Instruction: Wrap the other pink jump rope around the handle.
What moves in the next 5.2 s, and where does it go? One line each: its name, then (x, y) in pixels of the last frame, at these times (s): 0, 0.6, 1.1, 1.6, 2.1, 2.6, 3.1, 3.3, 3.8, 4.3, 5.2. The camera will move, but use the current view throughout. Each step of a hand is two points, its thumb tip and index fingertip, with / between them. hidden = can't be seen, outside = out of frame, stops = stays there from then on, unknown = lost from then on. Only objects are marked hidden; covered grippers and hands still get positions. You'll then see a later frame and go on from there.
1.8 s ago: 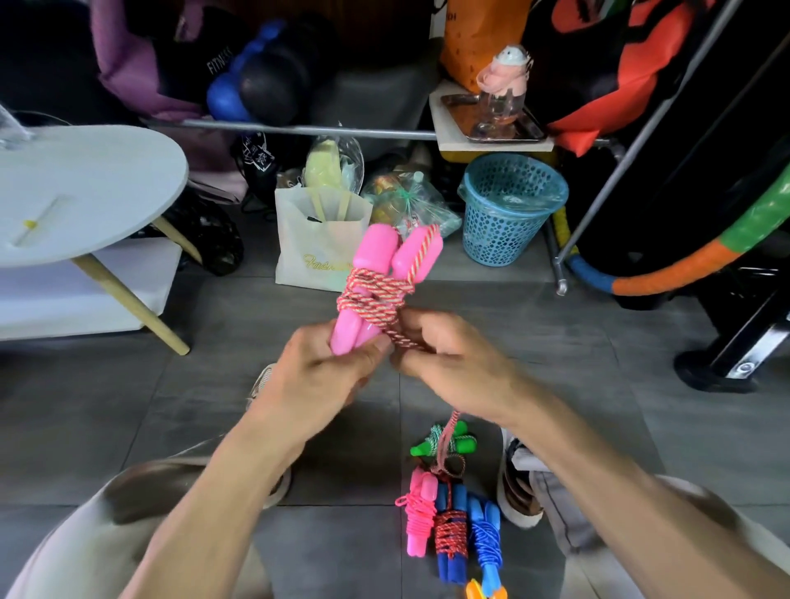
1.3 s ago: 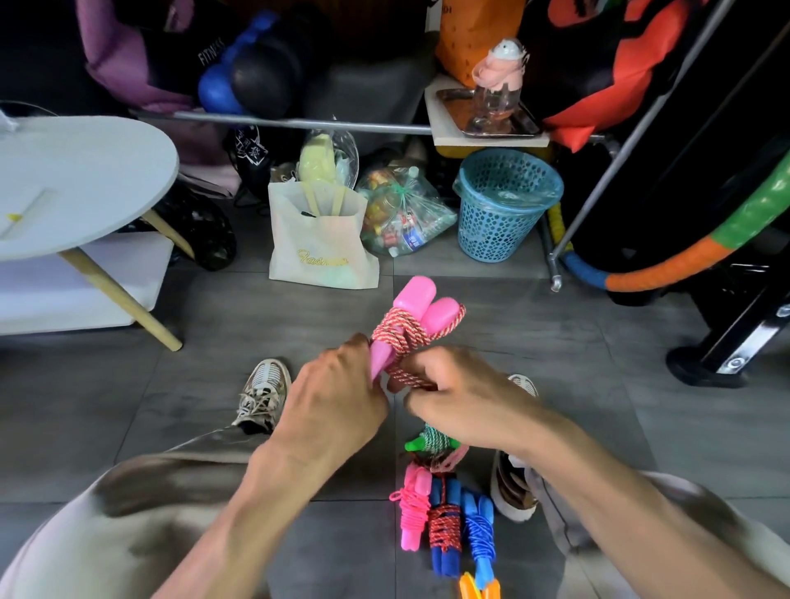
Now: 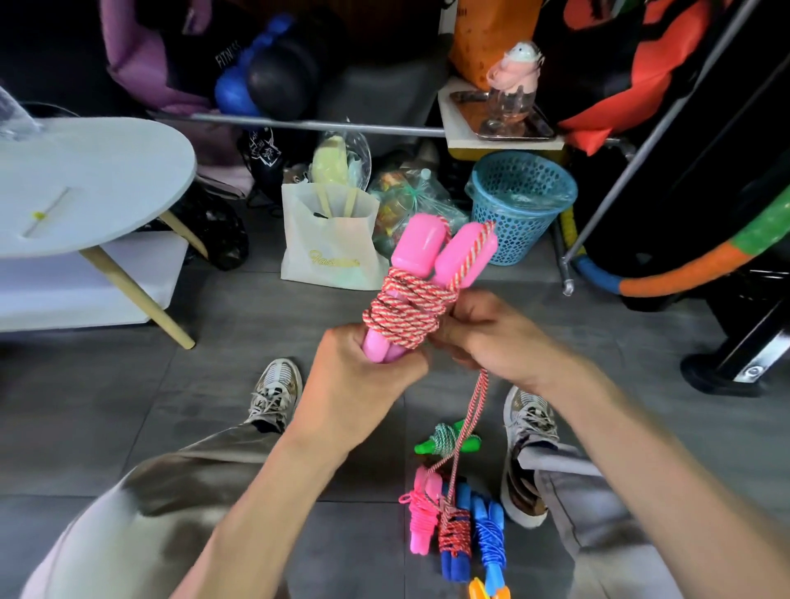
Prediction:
pink jump rope with striped cord: (412, 304) (388, 304) (433, 359) (488, 417) (472, 364) (386, 301) (402, 303) (416, 311) (418, 331) (414, 309) (405, 327)
left hand: (422, 354)/(382, 375) (381, 352)/(370, 324) (408, 386)/(407, 354) (435, 402)/(439, 380) (448, 405)/(446, 382) (403, 369)/(398, 338) (397, 359)/(387, 334) (386, 358)/(380, 325) (457, 421)/(459, 368) (428, 360)/(418, 344) (383, 366)/(380, 342)
right hand: (411, 322)/(438, 339) (404, 362)/(408, 381) (409, 388)/(434, 381) (425, 412)/(452, 373) (466, 363)/(460, 357) (387, 336)/(376, 345) (406, 343)/(421, 370) (409, 349)/(416, 356) (415, 343)/(404, 350) (412, 336)/(408, 326) (405, 335)/(409, 351)

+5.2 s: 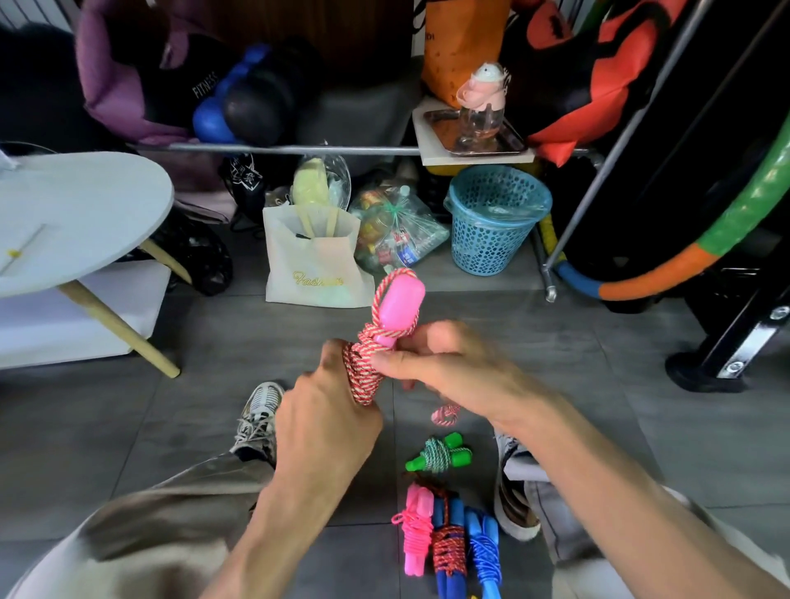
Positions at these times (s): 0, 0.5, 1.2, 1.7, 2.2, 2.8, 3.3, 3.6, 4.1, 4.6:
pink jump rope with striped cord: (373, 350) (373, 350) (379, 349) (381, 355) (370, 340) (361, 343) (366, 347) (357, 335) (374, 349) (374, 339)
left hand: (355, 389)/(350, 365) (405, 415)/(376, 410) (385, 378)/(367, 315) (402, 414)/(403, 383) (391, 371)/(368, 331) (371, 371)/(354, 316) (402, 398)/(390, 371) (367, 358)/(347, 322) (419, 406)/(402, 310) (403, 382)/(379, 310)
right hand: (369, 358)/(376, 374) (373, 357)/(370, 359) (374, 339)/(399, 356) (386, 356)/(387, 352) (376, 328)/(368, 328) (358, 351)/(349, 360) (382, 352)/(367, 357) (370, 340)/(366, 348) (381, 338)/(363, 346) (379, 342)/(376, 328)

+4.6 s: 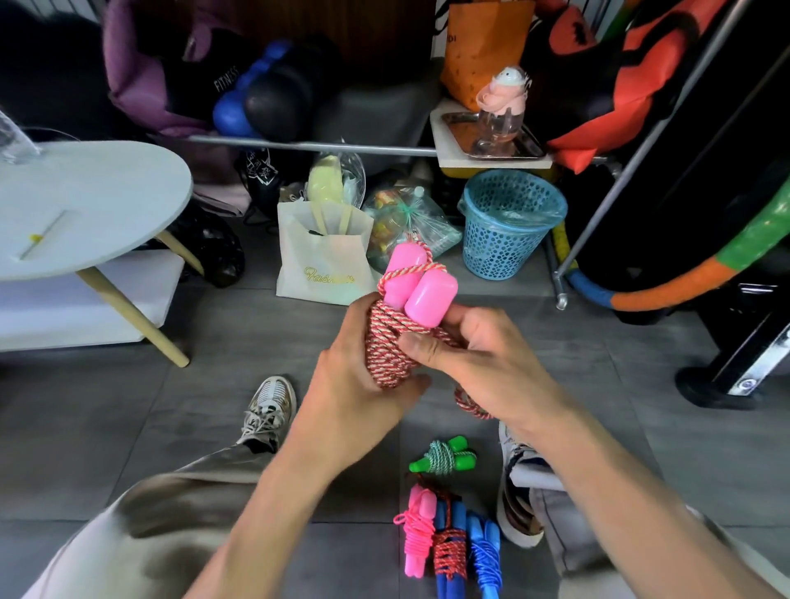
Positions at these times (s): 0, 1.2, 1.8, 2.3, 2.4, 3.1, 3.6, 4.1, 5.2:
pink jump rope with striped cord: (394, 338) (415, 362) (389, 388) outside outside outside outside outside outside
left hand: (420, 382)/(400, 310) (433, 388)/(415, 356) (378, 361)/(386, 349) outside outside outside outside outside outside
right hand: (400, 341)/(396, 328) (406, 328)/(437, 349) (419, 371)/(402, 348) outside/(480, 596) outside outside outside outside outside

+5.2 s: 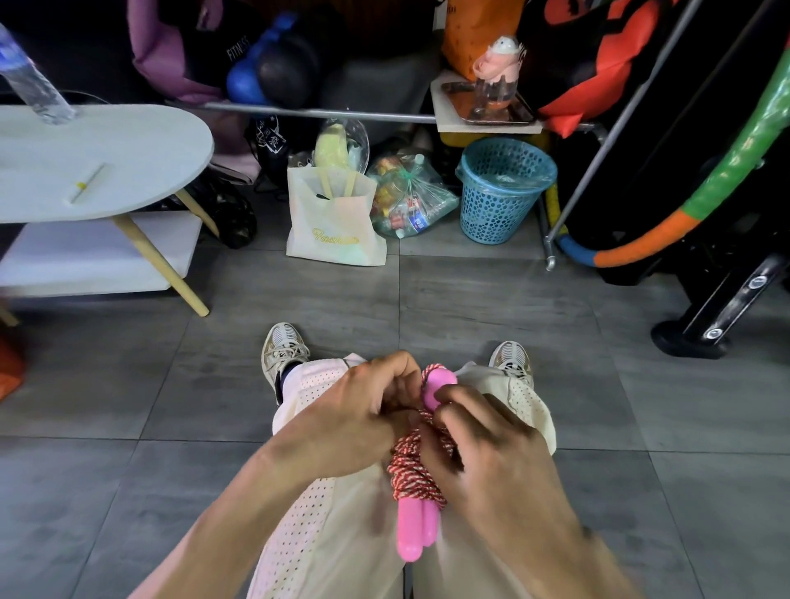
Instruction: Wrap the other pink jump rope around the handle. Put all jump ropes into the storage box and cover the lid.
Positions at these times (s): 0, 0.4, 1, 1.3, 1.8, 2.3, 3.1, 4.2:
pink jump rope with striped cord: (418, 464) (442, 413) (409, 386) (401, 394) (388, 443) (403, 437) (383, 431) (384, 439)
dark blue jump rope with red cord: (441, 464) (441, 464) (441, 464) (441, 464) (439, 462) (423, 433) (384, 409) (395, 398)
green jump rope: (438, 390) (438, 390) (438, 390) (438, 390) (438, 390) (438, 390) (435, 390) (390, 379)
left hand: (411, 415)/(413, 404) (461, 418)/(449, 382) (437, 383)/(438, 336) (411, 368)/(407, 364) (404, 420)/(405, 426) (420, 419)/(428, 407) (399, 415)/(391, 405) (414, 434)/(406, 396)
right hand: (424, 421)/(438, 429) (466, 366)/(470, 379) (447, 334)/(445, 343) (460, 371)/(456, 375) (432, 477)/(445, 484) (419, 477)/(417, 464) (434, 376)/(453, 398) (447, 415)/(456, 411)

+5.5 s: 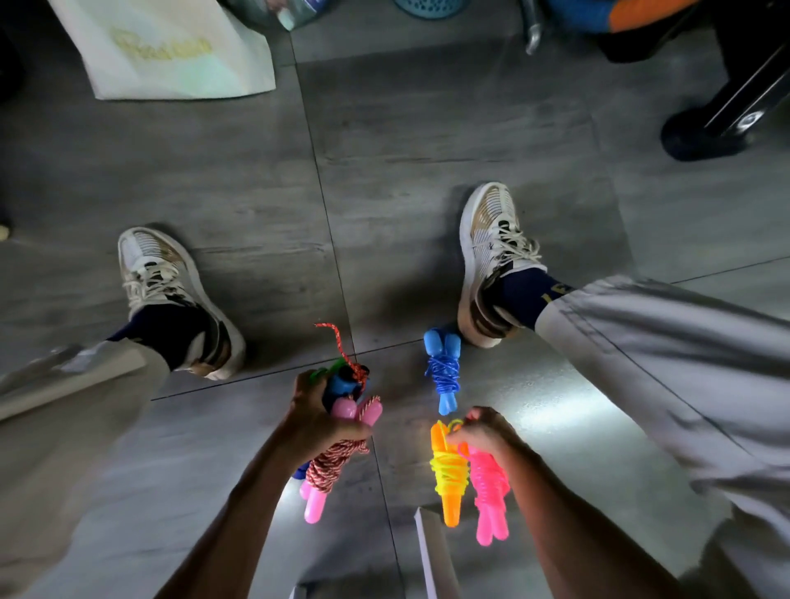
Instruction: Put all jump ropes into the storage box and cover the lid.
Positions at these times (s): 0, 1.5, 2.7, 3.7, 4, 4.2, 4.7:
pink jump rope with striped cord: (333, 459) (228, 450) outside hidden hidden hidden hidden
pink jump rope with pink cord: (489, 489) (457, 448) outside hidden hidden hidden hidden
dark blue jump rope with red cord: (336, 401) (201, 342) outside hidden hidden hidden hidden
light blue jump rope with blue cord: (443, 369) (381, 227) outside hidden hidden hidden hidden
orange jump rope with yellow cord: (449, 472) (341, 358) outside hidden hidden hidden hidden
green jump rope: (327, 372) (106, 293) outside hidden hidden hidden hidden
left hand: (376, 438)/(353, 387) (288, 422)/(235, 305) outside unknown
right hand: (446, 440)/(460, 444) (350, 287)/(360, 153) outside unknown

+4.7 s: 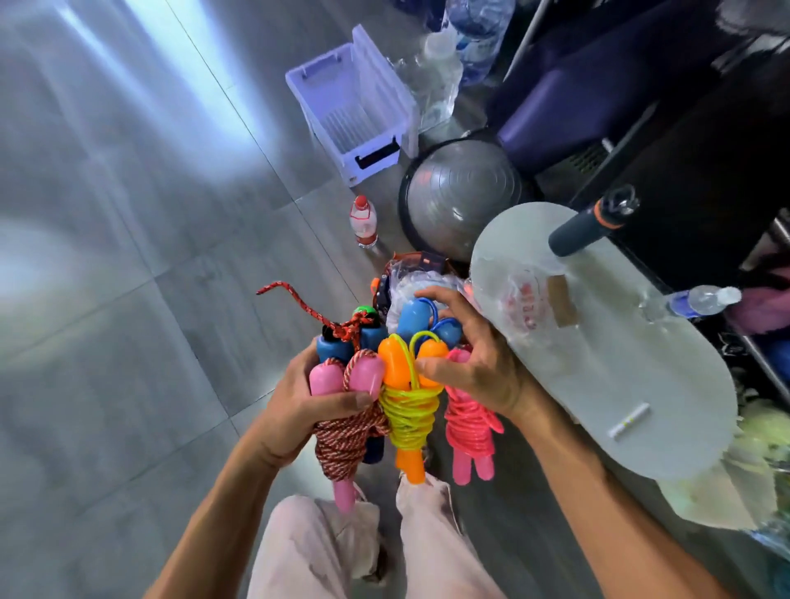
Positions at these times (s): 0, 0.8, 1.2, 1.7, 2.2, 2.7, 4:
pink jump rope with striped cord: (346, 429) outside outside outside (318, 43) (339, 84) (351, 76)
pink jump rope with pink cord: (470, 420) outside outside outside (323, 46) (343, 95) (351, 74)
dark blue jump rope with red cord: (353, 358) outside outside outside (331, 48) (329, 92) (338, 80)
light blue jump rope with blue cord: (428, 327) outside outside outside (345, 28) (358, 86) (362, 54)
orange jump rope with yellow cord: (410, 406) outside outside outside (332, 64) (351, 101) (335, 94)
green jump rope: (364, 314) outside outside outside (346, 64) (364, 105) (364, 105)
translucent storage box lid: (386, 86) (386, 86) (386, 86) (386, 86) (386, 86) (386, 86) (380, 13)
left hand: (371, 405)/(377, 350) outside outside outside (331, 39)/(342, 43) (345, 69)/(348, 74) (317, 32)/(323, 34)
right hand: (423, 359)/(417, 298) outside outside outside (348, 66)/(360, 67) (373, 105)/(377, 123) (398, 21)/(407, 19)

